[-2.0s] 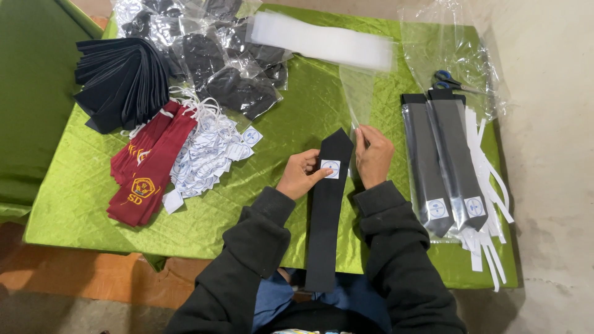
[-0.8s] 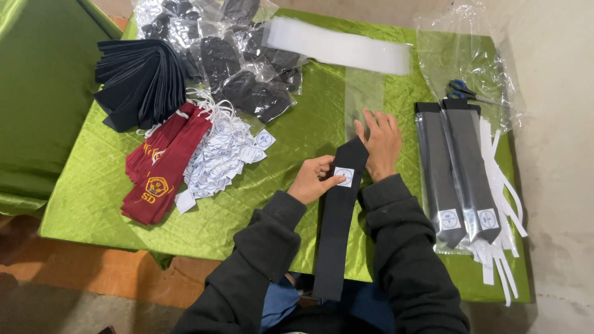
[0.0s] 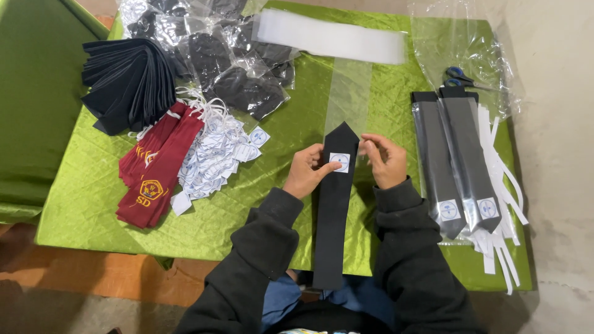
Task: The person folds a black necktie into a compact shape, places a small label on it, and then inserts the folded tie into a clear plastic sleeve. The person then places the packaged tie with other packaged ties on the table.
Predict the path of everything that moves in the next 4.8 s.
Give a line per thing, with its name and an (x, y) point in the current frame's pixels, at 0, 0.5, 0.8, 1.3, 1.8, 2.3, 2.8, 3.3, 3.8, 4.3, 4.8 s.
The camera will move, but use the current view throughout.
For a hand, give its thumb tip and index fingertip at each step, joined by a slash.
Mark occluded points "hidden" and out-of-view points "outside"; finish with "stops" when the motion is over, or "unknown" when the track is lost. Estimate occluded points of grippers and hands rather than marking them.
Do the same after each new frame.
black necktie: (333, 206) (335, 206) (335, 207) (334, 211) (334, 221) (339, 229) (342, 227) (344, 223) (343, 218) (340, 210) (339, 209)
small white label with blue logo: (339, 162) (342, 161) (343, 166) (342, 168) (341, 176) (340, 182) (343, 179) (347, 175) (347, 167) (344, 163) (344, 162)
clear plastic sleeve: (347, 111) (347, 109) (347, 109) (347, 109) (343, 102) (338, 100) (347, 100) (351, 100) (349, 100) (326, 97) (315, 97)
left hand: (341, 164)/(336, 152) (340, 162)/(338, 152) (339, 164)/(339, 149) (319, 143)/(309, 138) (327, 133)/(322, 139) (325, 131)/(320, 129) (329, 131)/(322, 130) (330, 131)/(322, 131) (329, 131)/(323, 131) (329, 137)/(329, 131) (330, 146)/(336, 129)
right hand: (363, 143)/(361, 133) (345, 155)/(348, 152) (339, 158)/(347, 133) (343, 157)/(359, 134) (340, 161)/(361, 158) (335, 169)/(361, 169) (338, 167)/(364, 168) (342, 163)/(368, 166) (344, 156)/(369, 162) (345, 150)/(366, 155) (345, 150)/(361, 133)

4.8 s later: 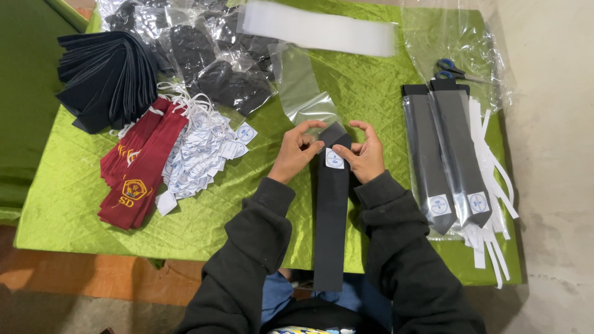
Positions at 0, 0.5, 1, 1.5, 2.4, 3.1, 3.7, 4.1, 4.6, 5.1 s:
left hand: (320, 142)/(326, 125) (323, 145)/(324, 118) (326, 150)/(321, 114) (319, 138)/(294, 101) (318, 132)/(297, 100) (316, 147)/(318, 115) (313, 141)/(317, 118) (313, 147)/(321, 116) (314, 148)/(325, 119) (314, 147)/(329, 130)
right hand: (336, 146)/(353, 128) (335, 150)/(340, 145) (337, 149)/(345, 131) (335, 148)/(340, 137) (332, 153)/(337, 152) (339, 151)/(343, 153) (338, 153)/(342, 154) (337, 152)/(341, 154) (333, 147)/(338, 150) (336, 148)/(340, 137)

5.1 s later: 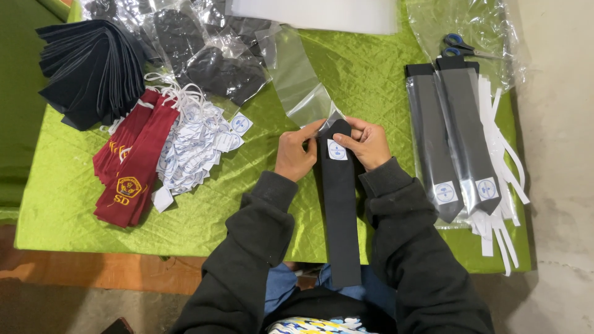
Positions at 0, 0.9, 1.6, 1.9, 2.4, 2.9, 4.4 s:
black necktie: (341, 199) (338, 204) (336, 202) (336, 200) (334, 200) (336, 188) (346, 212)
small white label with blue logo: (337, 149) (334, 156) (329, 154) (329, 151) (324, 153) (323, 142) (331, 163)
clear plastic sleeve: (301, 83) (302, 85) (302, 86) (303, 88) (304, 89) (304, 87) (332, 103)
left hand: (311, 136)/(326, 117) (327, 133)/(316, 101) (326, 131)/(295, 87) (311, 120)/(291, 90) (319, 126)/(296, 94) (319, 125)/(296, 108) (337, 146)/(297, 103)
right hand: (335, 136)/(339, 124) (332, 143)/(340, 132) (328, 155)/(340, 108) (329, 149)/(344, 105) (331, 164)/(339, 109) (335, 148)/(354, 100) (341, 171)/(345, 138)

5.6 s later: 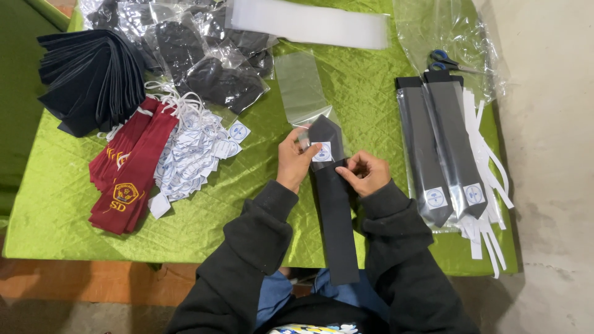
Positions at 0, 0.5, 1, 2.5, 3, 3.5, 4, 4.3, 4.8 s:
clear plastic sleeve: (309, 109) (310, 108) (310, 108) (307, 113) (308, 117) (324, 126) (323, 127) (319, 128) (313, 131)
left hand: (322, 144)/(312, 123) (318, 138)/(315, 122) (318, 137)/(313, 127) (321, 139)/(307, 125) (322, 146)/(315, 129) (328, 162)/(324, 143) (330, 165)/(308, 140) (327, 171)/(310, 141) (322, 158)/(321, 159)
right hand: (338, 170)/(350, 168) (332, 184)/(328, 161) (336, 174)/(338, 159) (340, 174)/(358, 185) (343, 195)/(360, 201) (341, 192)/(358, 205) (338, 197)/(354, 206) (339, 197)/(352, 205) (338, 200)/(348, 207)

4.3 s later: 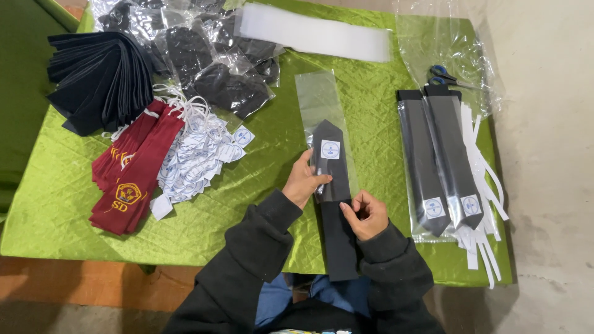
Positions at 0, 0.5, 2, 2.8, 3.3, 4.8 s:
black necktie: (335, 199) (330, 198) (330, 186) (333, 197) (330, 189) (332, 174)
small white label with blue logo: (329, 149) (325, 148) (326, 136) (327, 147) (324, 139) (325, 126)
clear plastic sleeve: (325, 135) (319, 139) (324, 144) (327, 162) (325, 164) (330, 166)
left hand: (331, 178)/(314, 149) (327, 165)/(326, 167) (325, 181)/(319, 154) (335, 197)/(314, 167) (332, 198)/(310, 168) (337, 209)/(317, 171)
right hand: (343, 205)/(356, 213) (342, 207)/(352, 214) (347, 215)/(358, 224) (351, 242)/(365, 252) (348, 248)/(361, 256) (353, 235)/(368, 250)

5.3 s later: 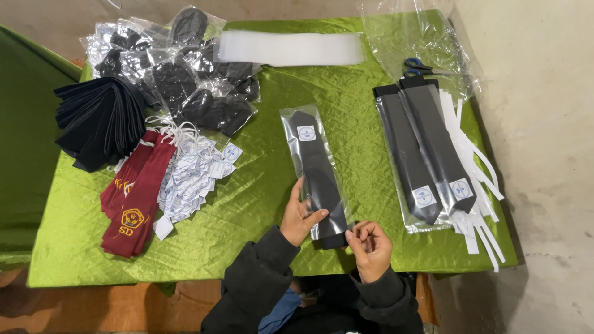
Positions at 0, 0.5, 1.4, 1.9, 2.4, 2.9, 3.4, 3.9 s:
black necktie: (318, 179) (319, 181) (330, 214) (311, 209) (356, 171) (438, 129) (428, 141) (428, 141)
small white label with blue logo: (306, 133) (307, 135) (324, 162) (368, 164) (412, 165) (454, 167) (440, 177) (440, 177)
clear plastic sleeve: (316, 171) (316, 172) (329, 206) (315, 204) (362, 172) (440, 136) (430, 148) (430, 148)
left hand: (326, 209)/(305, 175) (324, 211)/(305, 179) (327, 251)/(328, 243) (265, 246)/(284, 225) (232, 222)/(205, 206) (279, 220)/(276, 203) stops
right hand: (349, 234)/(362, 243) (348, 240)/(337, 227) (331, 206)/(337, 182) (331, 203)/(315, 184) (383, 181)/(379, 176) (440, 133)/(450, 131) (440, 146)/(458, 123) (326, 172)/(327, 154)

